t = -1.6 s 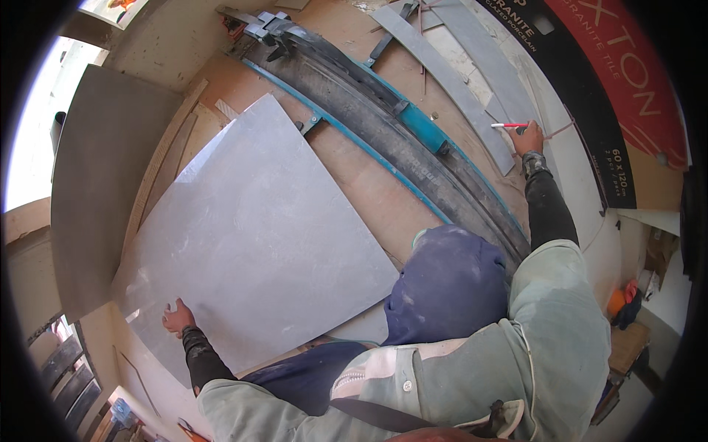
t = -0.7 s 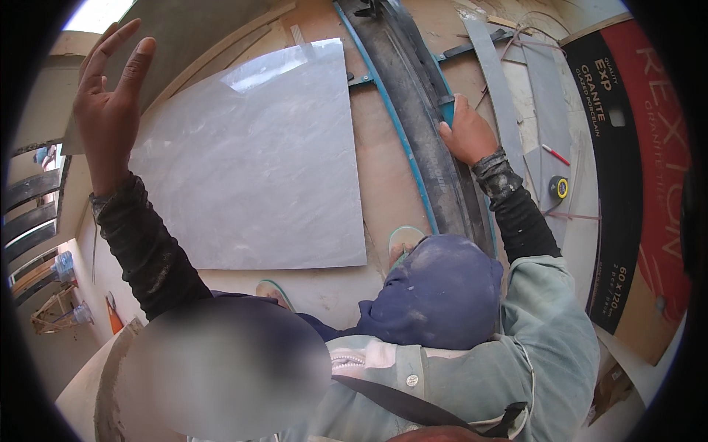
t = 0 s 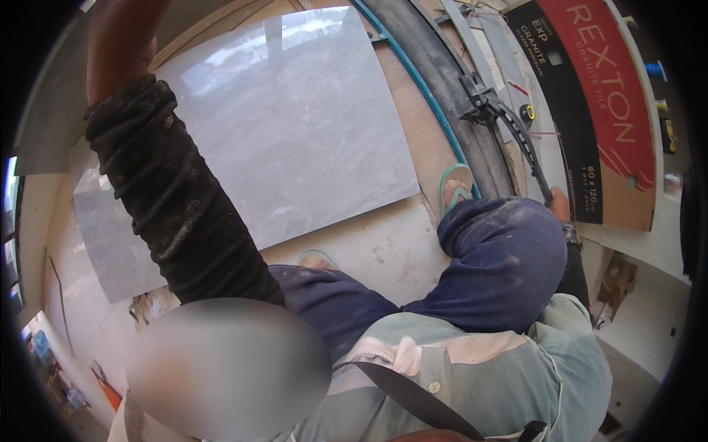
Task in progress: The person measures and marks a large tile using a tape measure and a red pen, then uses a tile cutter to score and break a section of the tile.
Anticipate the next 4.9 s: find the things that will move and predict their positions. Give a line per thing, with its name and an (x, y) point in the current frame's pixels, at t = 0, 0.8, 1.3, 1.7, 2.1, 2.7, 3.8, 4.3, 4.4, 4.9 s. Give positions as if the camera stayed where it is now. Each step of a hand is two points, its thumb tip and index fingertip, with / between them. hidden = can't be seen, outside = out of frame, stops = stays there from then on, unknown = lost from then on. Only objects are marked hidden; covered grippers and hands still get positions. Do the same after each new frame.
large grey tile: (265, 149) (265, 149) (265, 149) (265, 149) (265, 149) (265, 149) (265, 149) (247, 152) (239, 156) (232, 153)
tile cutter sliding handle: (515, 128) (533, 261) (531, 244) stops
right hand: (542, 200)/(549, 190) (549, 301)/(552, 298) (439, 62)/(429, 49) outside outside outside (405, 90)/(404, 103) (384, 91)/(381, 104) (381, 89)/(383, 98) (365, 87)/(381, 89)

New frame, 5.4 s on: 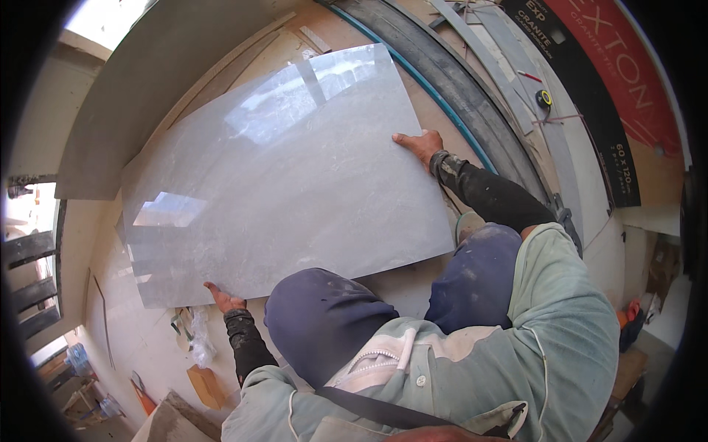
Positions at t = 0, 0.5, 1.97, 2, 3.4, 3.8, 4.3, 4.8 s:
large grey tile: (293, 188) (314, 192) (376, 191) (374, 191) (334, 185) (356, 167) (375, 165) (395, 166)
left hand: (203, 281)/(217, 272) (212, 293)/(224, 288) unknown
right hand: (396, 138)/(415, 141) (415, 162)/(437, 160) (490, 183)/(506, 184) (489, 183)/(508, 184) (385, 79)/(400, 82) (427, 73)/(443, 78) (437, 78)/(452, 81) (429, 77)/(450, 73)

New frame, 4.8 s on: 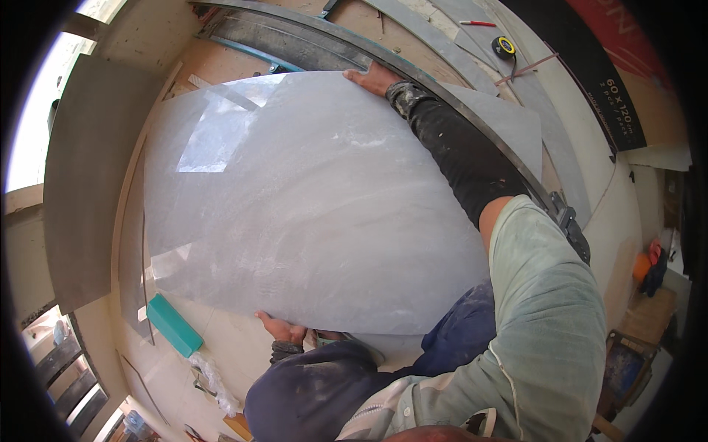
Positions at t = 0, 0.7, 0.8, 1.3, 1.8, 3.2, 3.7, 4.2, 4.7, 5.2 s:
large grey tile: (332, 199) (311, 205) (312, 206) (315, 199) (317, 209) (319, 195) (318, 168) (334, 142) (342, 124) (347, 127)
left hand: (255, 309)/(276, 292) (260, 308)/(273, 292) (260, 308)/(272, 290) (257, 305)/(274, 288) (149, 300)/(148, 309) (208, 302)/(219, 287) (223, 264)/(239, 271) (232, 219)/(242, 236) (245, 192)/(247, 210) (263, 234)/(280, 232)
right hand: (341, 74)/(372, 55) (352, 78)/(377, 63) (351, 84)/(361, 61) (411, 56)/(409, 56) (385, 77)/(384, 84) (384, 65)/(389, 75) (411, 55)/(432, 63) (454, 52)/(477, 60) (468, 58)/(496, 68) (476, 63)/(495, 75)

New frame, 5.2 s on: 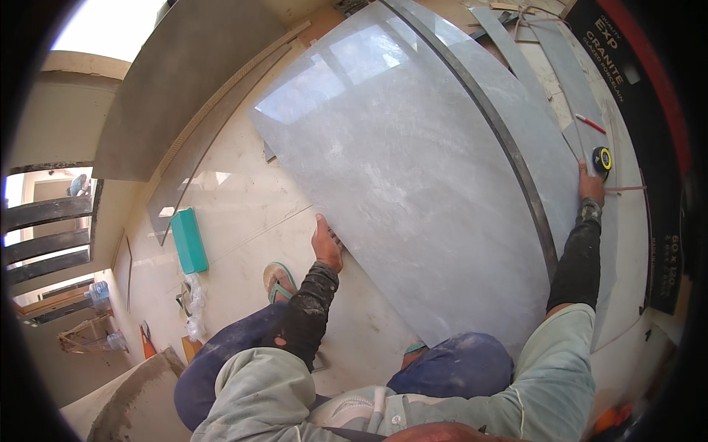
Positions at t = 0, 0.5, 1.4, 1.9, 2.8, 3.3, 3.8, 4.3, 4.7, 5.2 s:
large grey tile: (437, 160) (444, 160) (453, 147) (454, 150) (449, 151) (460, 160) (471, 225) (488, 234) (502, 240) (510, 246)
left hand: (317, 213)/(333, 218) (369, 214)/(359, 212) (377, 201)/(362, 203) (375, 194)/(364, 192) (372, 193)/(363, 192) (385, 257)/(375, 262) (410, 268)/(413, 276) (418, 270)/(434, 274) (413, 266)/(432, 269) (427, 267)/(451, 271)
right hand: (577, 160)/(587, 179) (587, 174)/(596, 190) (596, 171)/(601, 190) (594, 170)/(599, 188) (591, 169)/(596, 186) (624, 169)/(636, 176) (566, 382)/(573, 383) (552, 390)/(564, 386) (469, 366)/(463, 371) (486, 363)/(485, 363)

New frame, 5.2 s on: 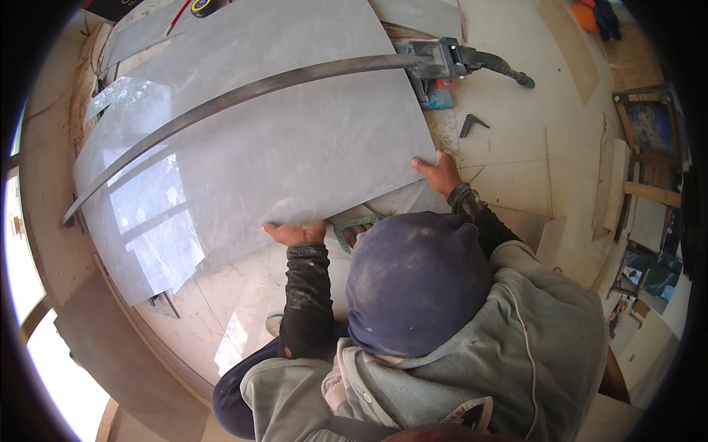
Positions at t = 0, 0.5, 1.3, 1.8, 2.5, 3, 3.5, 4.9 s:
large grey tile: (260, 127) (258, 117) (255, 136) (268, 147) (271, 154) (274, 175) (267, 174) (274, 150)
tile cutter sliding handle: (487, 62) (487, 62) (487, 62) (490, 43) (470, 28) (487, 31) (467, 29) (439, 29)
left hand: (262, 221)/(282, 191) (263, 204)/(283, 174) (263, 206)/(280, 182) (265, 201)/(285, 176) (303, 174)/(309, 173) (322, 176)/(308, 178) (306, 171)/(310, 171) (293, 178)/(315, 195)
right hand: (412, 161)/(420, 159) (414, 134)/(421, 132) (482, 104)/(497, 112) (517, 62)/(518, 51) (513, 43)/(518, 37) (531, 47)/(536, 41) (503, 50)/(508, 46) (485, 47)/(491, 41)

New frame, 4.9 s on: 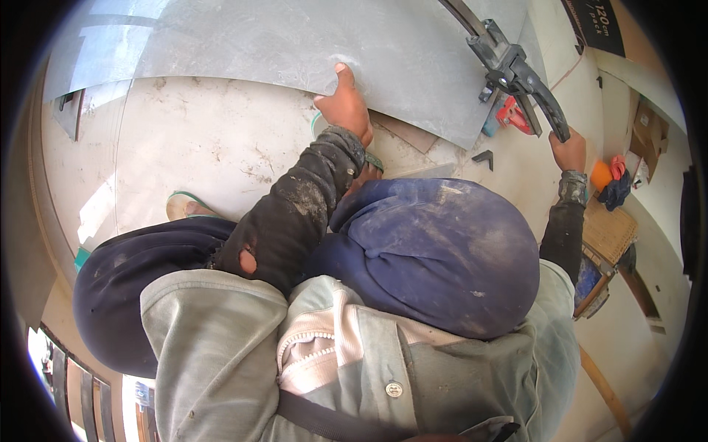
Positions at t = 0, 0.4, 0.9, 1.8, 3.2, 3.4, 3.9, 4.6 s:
large grey tile: (321, 28) (290, 2) outside outside outside outside outside outside
tile cutter sliding handle: (534, 88) (493, 20) outside hidden hidden hidden hidden hidden
left hand: (337, 64)/(323, 96) (332, 73)/(350, 79) (330, 91)/(322, 131) unknown
right hand: (552, 130)/(556, 131) (531, 73)/(536, 64) outside unknown

